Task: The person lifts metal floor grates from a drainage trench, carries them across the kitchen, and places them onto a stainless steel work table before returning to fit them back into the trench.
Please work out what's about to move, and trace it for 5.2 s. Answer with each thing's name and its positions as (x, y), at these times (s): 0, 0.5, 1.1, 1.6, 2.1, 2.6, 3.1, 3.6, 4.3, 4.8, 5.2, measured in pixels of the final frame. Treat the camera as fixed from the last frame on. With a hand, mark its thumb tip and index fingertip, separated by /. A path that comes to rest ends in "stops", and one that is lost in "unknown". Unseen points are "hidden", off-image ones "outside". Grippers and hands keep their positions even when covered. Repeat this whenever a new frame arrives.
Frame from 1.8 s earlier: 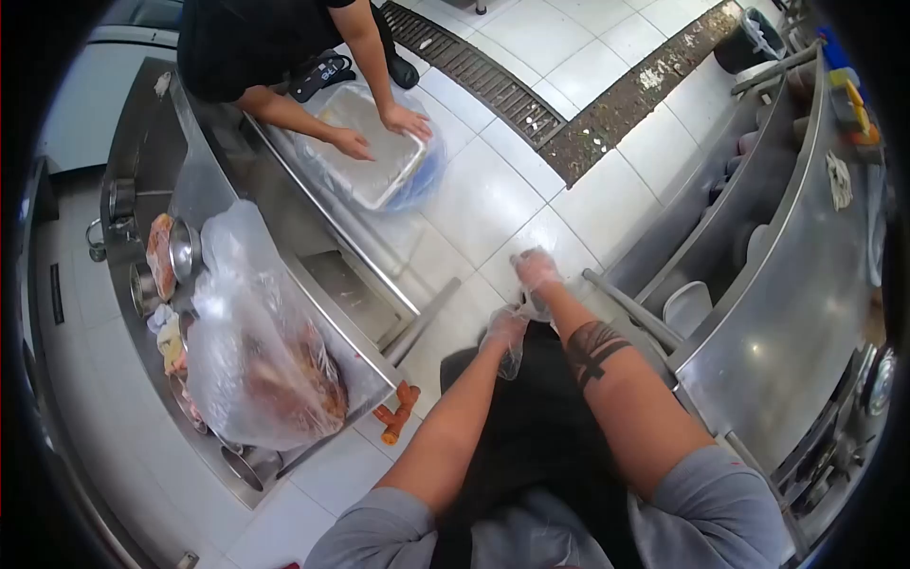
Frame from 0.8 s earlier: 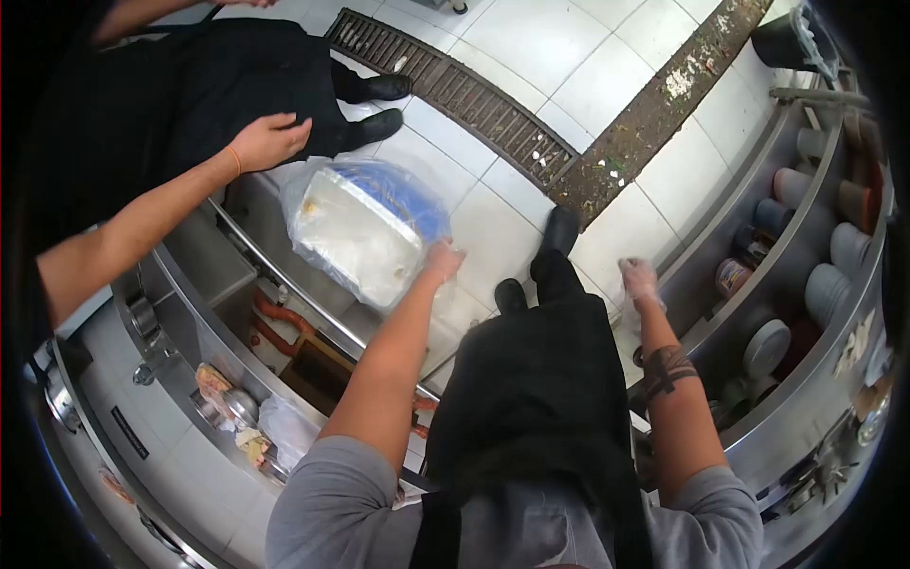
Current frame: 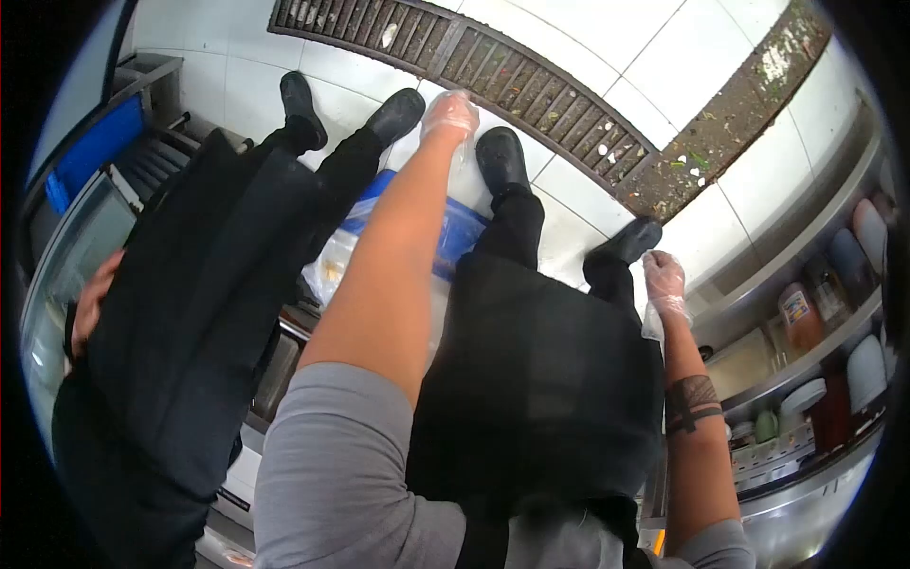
rusty metal drain grate: (358, 23) (365, 27) (374, 27) (529, 95) (624, 178) (625, 175) (621, 181) (516, 175) (578, 183) (679, 253) (513, 163)
rusty metal drain grate: (549, 105) (556, 111) (554, 118) (625, 193) (663, 222) (661, 210) (664, 213) (713, 309) (733, 330) (725, 284) (724, 310)
left hand: (473, 105)/(465, 100) (454, 46)/(446, 34) (459, 67)/(445, 50) (608, 226)/(595, 187) (691, 314)/(668, 281) (732, 295)/(673, 268) (686, 301)/(657, 285) (615, 341)/(580, 328) (666, 345)/(645, 357) (779, 392)/(733, 390) (505, 248)/(564, 292)
right hand: (648, 254)/(652, 254) (568, 231)/(571, 233) (580, 264)/(578, 264) (648, 362)/(643, 341) (697, 330)/(661, 310) (697, 309)/(660, 302) (678, 324)/(655, 315) (739, 410)/(734, 407) (781, 424)/(772, 423) (736, 427)/(732, 420) (759, 410)/(762, 408)

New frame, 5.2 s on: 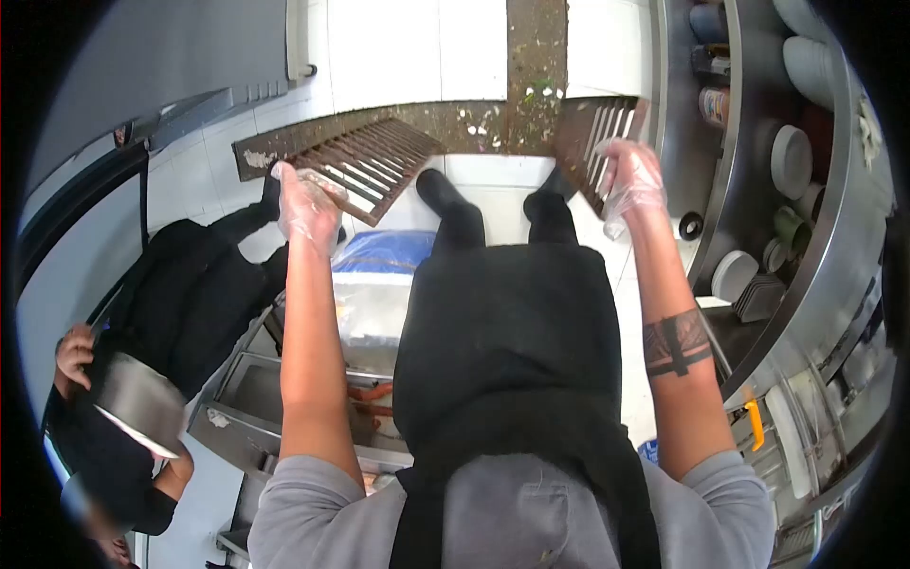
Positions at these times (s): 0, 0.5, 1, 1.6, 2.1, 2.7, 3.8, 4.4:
rusty metal drain grate: (364, 164) (428, 119) (439, 208) (511, 276) (521, 270) (542, 274) (623, 403) (648, 414)
rusty metal drain grate: (594, 145) (513, 121) (610, 150) (588, 230) (532, 251) (551, 270) (626, 401) (650, 412)
left hand: (282, 163)/(311, 165) (431, 119)/(460, 164) (355, 219)/(411, 225) (443, 274)/(487, 275) (503, 271)/(538, 254) (502, 306)/(506, 277) (581, 380)/(603, 370) (633, 398)/(635, 395)
right hand: (605, 147)/(613, 146) (489, 165)/(494, 166) (612, 189)/(622, 192) (602, 248)/(602, 244) (531, 270)/(539, 262) (540, 286)/(540, 287) (651, 438)/(658, 432) (686, 444)/(689, 442)

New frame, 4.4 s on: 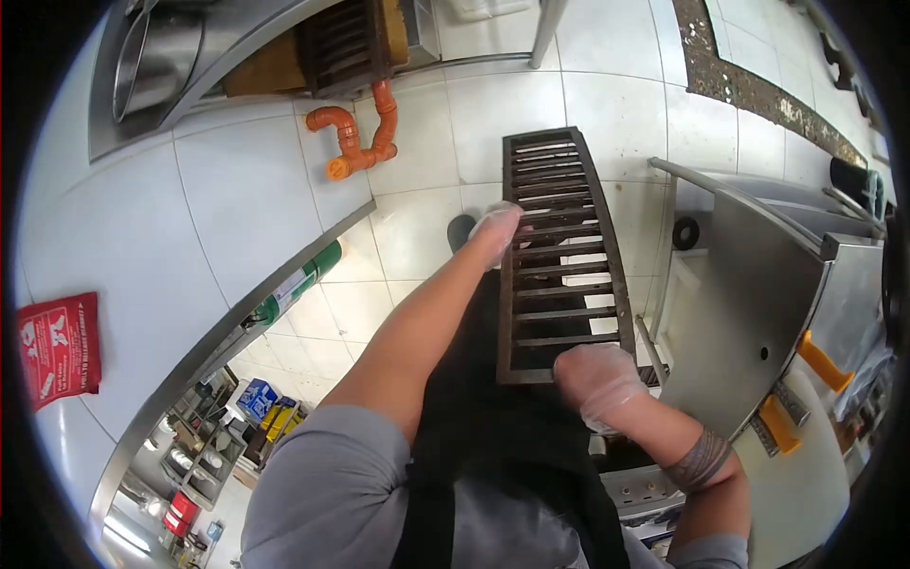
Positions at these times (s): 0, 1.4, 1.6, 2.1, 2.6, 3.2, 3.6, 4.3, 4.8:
rusty metal drain grate: (557, 242) (320, 91) (318, 86) (303, 74) (308, 68) (319, 65) (318, 67) (327, 50) (327, 50)
rusty metal drain grate: (566, 242) (325, 90) (323, 85) (307, 73) (314, 67) (325, 64) (323, 66) (335, 47) (335, 47)
left hand: (524, 214)/(532, 214) (323, 109)/(332, 115) (323, 114)/(333, 127) (307, 104)/(307, 111) (314, 88)/(329, 83) (331, 84)/(335, 83) (334, 81)/(344, 76) (406, 190)/(410, 202) (407, 249)/(395, 246)
right hand: (577, 380)/(578, 383) (372, 172)/(375, 170) (364, 165)/(369, 164) (338, 115)/(342, 111) (356, 62)/(377, 55) (380, 63)/(388, 67) (357, 50)/(378, 50) (473, 201)/(484, 210) (507, 282)/(500, 287)

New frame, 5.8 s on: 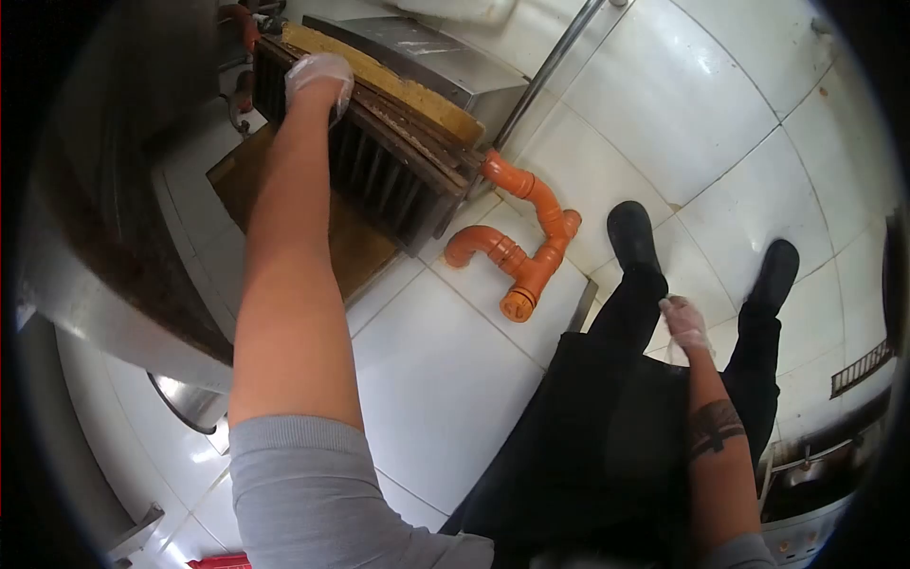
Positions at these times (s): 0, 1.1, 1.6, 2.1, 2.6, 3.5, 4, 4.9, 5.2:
rusty metal drain grate: (361, 149) (358, 157) (367, 156) (360, 156) (354, 168) (354, 157) (351, 156) (362, 204) (362, 204)
rusty metal drain grate: (367, 141) (363, 150) (372, 149) (366, 148) (358, 159) (358, 150) (355, 148) (374, 185) (374, 185)
left hand: (332, 78)/(328, 75) (318, 71)/(315, 72) (307, 67)/(306, 67) (317, 68)/(314, 66) (296, 103)/(286, 116) (326, 76)/(315, 104) (316, 64)/(309, 92) (764, 393)/(759, 343) (700, 358)/(680, 324)
right hand: (666, 301)/(669, 302) (518, 273)/(518, 252) (428, 205)/(452, 198) (433, 196)/(451, 181) (435, 203)/(451, 187) (428, 213)/(450, 201) (428, 207)/(460, 217) (804, 333)/(799, 330) (803, 413)/(792, 402)

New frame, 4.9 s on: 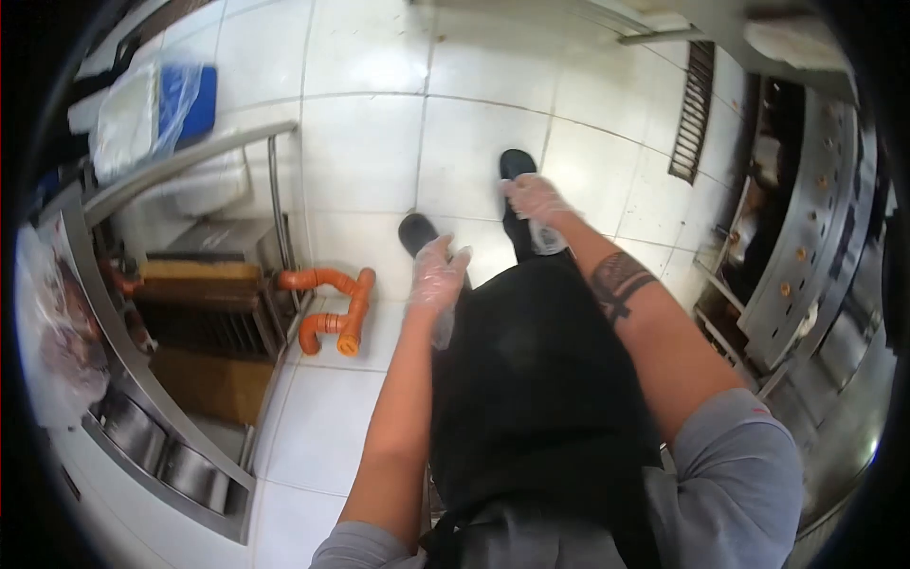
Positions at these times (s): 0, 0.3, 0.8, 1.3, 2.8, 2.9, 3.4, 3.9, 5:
rusty metal drain grate: (691, 121) (691, 121) (691, 121) (691, 121) (691, 121) (691, 121) (691, 121) (697, 114) (778, 79)
rusty metal drain grate: hidden hidden (696, 22) (696, 22) (696, 22) (696, 22) (696, 22) (699, 33) (784, 78)
left hand: (468, 253)/(444, 235) (415, 278)/(400, 274) (637, 170)/(612, 169) (756, 170)/(745, 157) (782, 77)/(771, 74) (776, 75)/(764, 74) (770, 75)/(763, 74) (763, 74)/(755, 73) (814, 101)/(810, 105)
right hand: (504, 192)/(511, 194) (538, 227)/(536, 231) (673, 255)/(667, 264) (720, 220)/(712, 227) (778, 89)/(775, 88) (764, 83)/(760, 80) (717, 59)/(713, 55) (708, 55)/(706, 54) (815, 115)/(812, 110)

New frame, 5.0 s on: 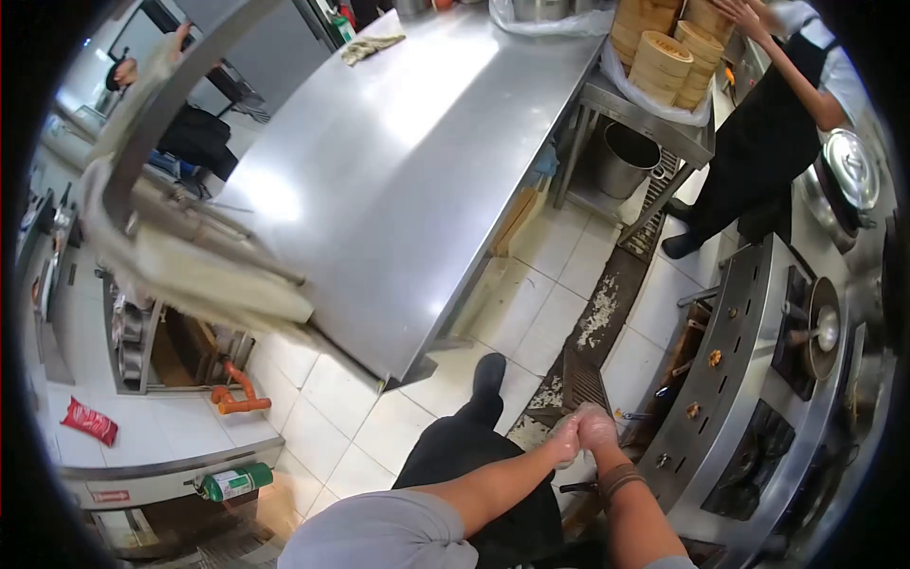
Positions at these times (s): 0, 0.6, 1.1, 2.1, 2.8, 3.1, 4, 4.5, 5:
rusty metal drain grate: (573, 384) (488, 465) (327, 467) (285, 488) (286, 478) (269, 461) (245, 425) (241, 397) (247, 408)
rusty metal drain grate: (590, 381) (554, 452) (404, 471) (287, 419) (293, 378) (251, 404) (206, 418) (205, 388) (209, 392)
left hand: (586, 406)/(598, 411) (473, 476)/(478, 473) (305, 476)/(326, 484) (232, 477)/(258, 487) (218, 468)/(231, 479) (222, 447)/(239, 452) (194, 423)/(215, 422) (198, 394)/(205, 393) (172, 398)/(178, 397)
right hand: (576, 424)/(581, 418) (565, 459)/(576, 448) (359, 479)/(370, 485) (264, 442)/(271, 438) (278, 402)/(282, 400) (229, 429)/(240, 414) (186, 422)/(210, 424) (182, 386)/(200, 395) (225, 373)/(228, 382)

